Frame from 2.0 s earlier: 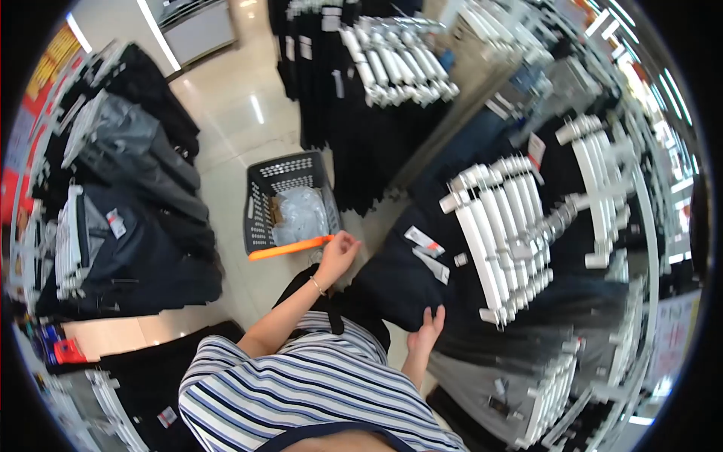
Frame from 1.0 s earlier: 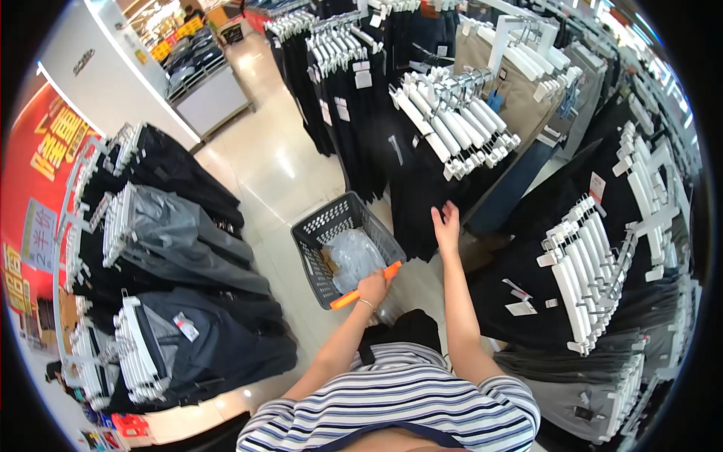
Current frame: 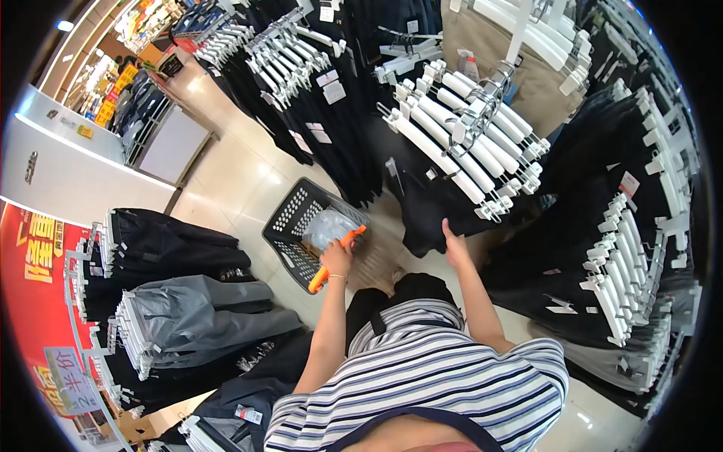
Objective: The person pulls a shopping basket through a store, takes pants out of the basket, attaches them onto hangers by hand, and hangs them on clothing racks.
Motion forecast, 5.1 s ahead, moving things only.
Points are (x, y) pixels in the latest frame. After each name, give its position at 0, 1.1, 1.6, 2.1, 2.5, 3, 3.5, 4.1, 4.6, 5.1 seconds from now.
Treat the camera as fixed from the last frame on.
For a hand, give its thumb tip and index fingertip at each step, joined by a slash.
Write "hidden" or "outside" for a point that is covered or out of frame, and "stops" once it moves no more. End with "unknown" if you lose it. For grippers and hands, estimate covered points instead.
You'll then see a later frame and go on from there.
gray shopping basket with orange handle: (316, 234) (296, 220) (296, 220) (281, 225) (280, 242) (277, 240) (258, 224) (237, 197) (224, 179) (207, 170)
left hand: (350, 242)/(337, 244) (389, 207)/(399, 211) (365, 213)/(369, 212) (321, 247)/(313, 249) (323, 265)/(312, 274) (324, 262)/(316, 269) (295, 240)/(289, 249) (254, 218)/(249, 228) (234, 202)/(229, 209) (215, 186)/(211, 196)
right hand: (446, 220)/(445, 222) (433, 240)/(434, 233) (423, 244)/(430, 232) (417, 238)/(417, 240) (308, 252)/(315, 247) (305, 252)/(316, 249) (283, 227)/(284, 224) (280, 127)/(292, 123) (304, 128)/(310, 131) (313, 159)/(318, 163)

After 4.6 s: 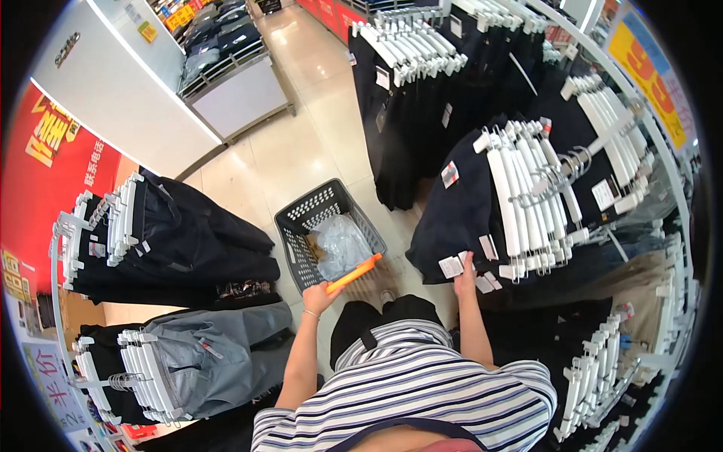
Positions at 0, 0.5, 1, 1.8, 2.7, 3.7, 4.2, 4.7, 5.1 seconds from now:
gray shopping basket with orange handle: (329, 235) (299, 198) (283, 174) (281, 148) stops
black pants on white hanger: (380, 119) (380, 119) (380, 119) (385, 124) (379, 118) (368, 111) (369, 99) (379, 94) (369, 97)
left hand: (343, 290)/(328, 288) (318, 247)/(304, 252) (299, 219)/(289, 220) (329, 177)/(321, 165) (327, 120)/(333, 120) (307, 119)/(322, 125) (345, 143)/(343, 139) (352, 145)/(350, 148) (321, 90)/(312, 87)
right hand: (470, 254)/(466, 249) (439, 264)/(438, 266) (384, 133)/(395, 133) (384, 118)/(376, 113) (358, 125)/(351, 128) (357, 114)/(356, 116) (393, 77)/(406, 70) (411, 58)/(416, 61) (421, 37)/(417, 42)

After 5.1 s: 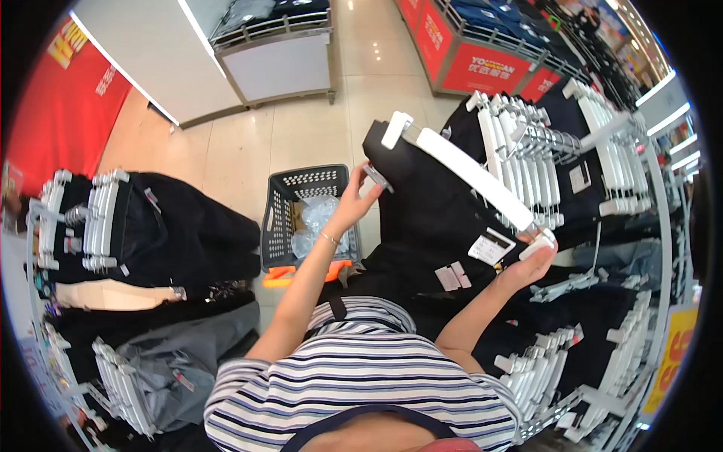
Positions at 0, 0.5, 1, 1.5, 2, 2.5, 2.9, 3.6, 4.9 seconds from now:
black pants on white hanger: (435, 220) (411, 222) (321, 206) (163, 182) (293, 236) (320, 230) (325, 235) (325, 235) hidden
black pants on white hanger: (465, 130) (465, 130) (465, 130) (465, 130) (465, 130) (465, 130) (428, 170) (412, 199) (304, 236)
left hand: (380, 187)/(368, 164) (348, 172)/(352, 161) (277, 174)/(270, 170) (89, 214)/(83, 207) (254, 227)/(247, 226) (288, 229)/(285, 224) (299, 243)/(302, 241) (352, 197)/(349, 184) (243, 223)/(244, 226)
right hand: (553, 251)/(542, 229) (549, 243)/(533, 220) (376, 226)/(382, 206) (261, 110)/(261, 94) (342, 213)/(341, 212) (490, 232)/(504, 230) (469, 209)/(492, 210) (520, 246)/(516, 230) (342, 214)/(340, 208)

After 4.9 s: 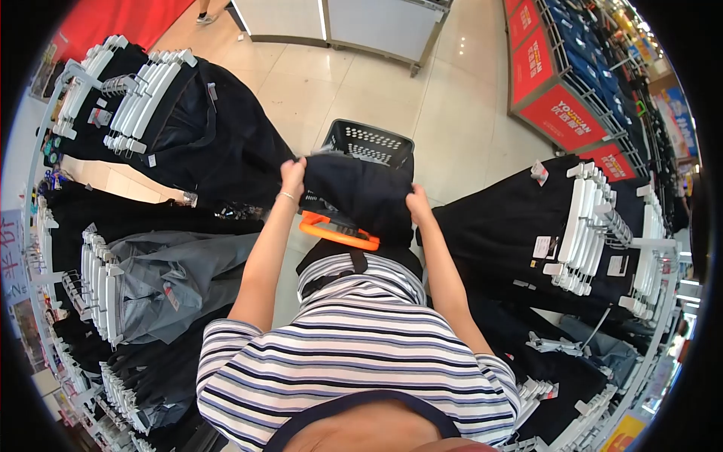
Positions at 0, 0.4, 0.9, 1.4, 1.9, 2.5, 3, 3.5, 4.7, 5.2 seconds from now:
black pants on white hanger: (357, 194) (369, 210) (378, 212) (378, 212) (378, 212) (378, 212) hidden hidden hidden hidden
black pants on white hanger: (514, 226) (514, 226) (519, 213) (502, 239) (521, 254) (440, 132) (361, 199) (396, 203) hidden hidden
black pants on white hanger: hidden hidden hidden hidden hidden (513, 220) (513, 220) (513, 220) (515, 236) (474, 159)
left hand: (305, 158)/(304, 161) (327, 185)/(328, 181) (422, 176)/(421, 176) (475, 217)/(476, 216) (520, 179)/(512, 178) (357, 14)/(371, 29) (320, 174)/(314, 171) (386, 177)/(387, 180) (472, 209)/(478, 202) (421, 92)/(420, 73)
right hand: (407, 191)/(407, 184) (435, 225)/(436, 216) (517, 245)/(515, 244) (522, 290)/(515, 278) (554, 312)/(562, 303) (545, 128)/(541, 120) (415, 195)/(413, 191) (522, 253)/(537, 276) (572, 327)/(574, 311) (554, 220)/(558, 211)

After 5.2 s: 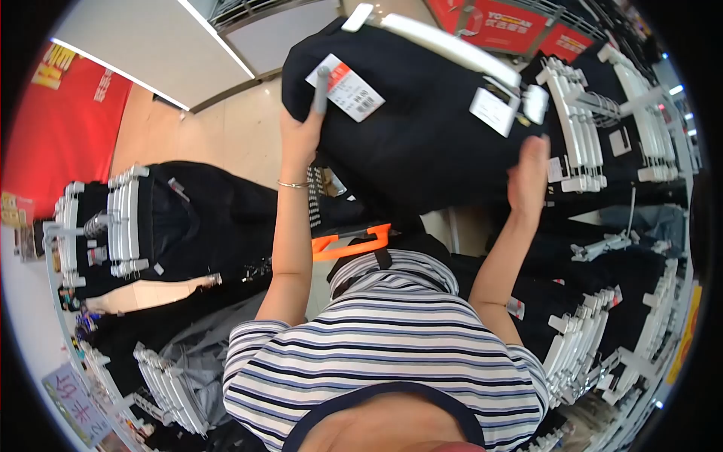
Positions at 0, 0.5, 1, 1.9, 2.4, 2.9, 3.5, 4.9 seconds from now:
black pants on white hanger: (412, 124) (347, 177) (383, 191) hidden hidden hidden hidden hidden
black pants on white hanger: hidden (510, 143) (522, 142) (467, 192) (387, 181) (336, 180) (364, 179) hidden
black pants on white hanger: hidden hidden hidden (539, 131) (539, 131) (539, 131) (514, 142) (348, 175)
left hand: (323, 97)/(315, 80) (295, 166)/(294, 159) (357, 201)/(360, 196) (406, 162)/(413, 150) (318, 142)/(316, 128) (289, 166)/(281, 155) (357, 192)/(356, 190) (283, 156)/(282, 152)
right hand: (523, 137)/(525, 125) (412, 172)/(410, 160) (547, 195)/(563, 196) (559, 209)/(543, 193) (465, 152)/(458, 152) (399, 181)/(394, 169) (546, 178)/(571, 185) (450, 150)/(449, 137)

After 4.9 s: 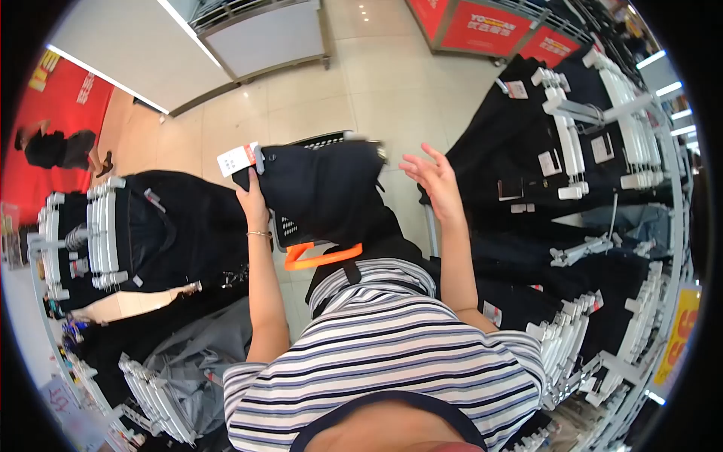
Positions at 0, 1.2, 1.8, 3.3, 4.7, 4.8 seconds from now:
gray shopping basket with orange handle: (320, 201) (289, 197) (301, 217) (294, 381) outside outside
black pants on white hanger: (319, 186) (301, 204) stops
left hand: (254, 169)/(253, 163) (301, 233)/(302, 243) (348, 240)/(359, 247) (305, 357)/(314, 345) (333, 445)/(335, 436) (339, 450)/(342, 442)
right hand: (421, 161)/(421, 147) (314, 253)/(313, 243) (373, 243)/(367, 241) (302, 339)/(303, 342) (325, 436)/(326, 438) (332, 442)/(333, 443)

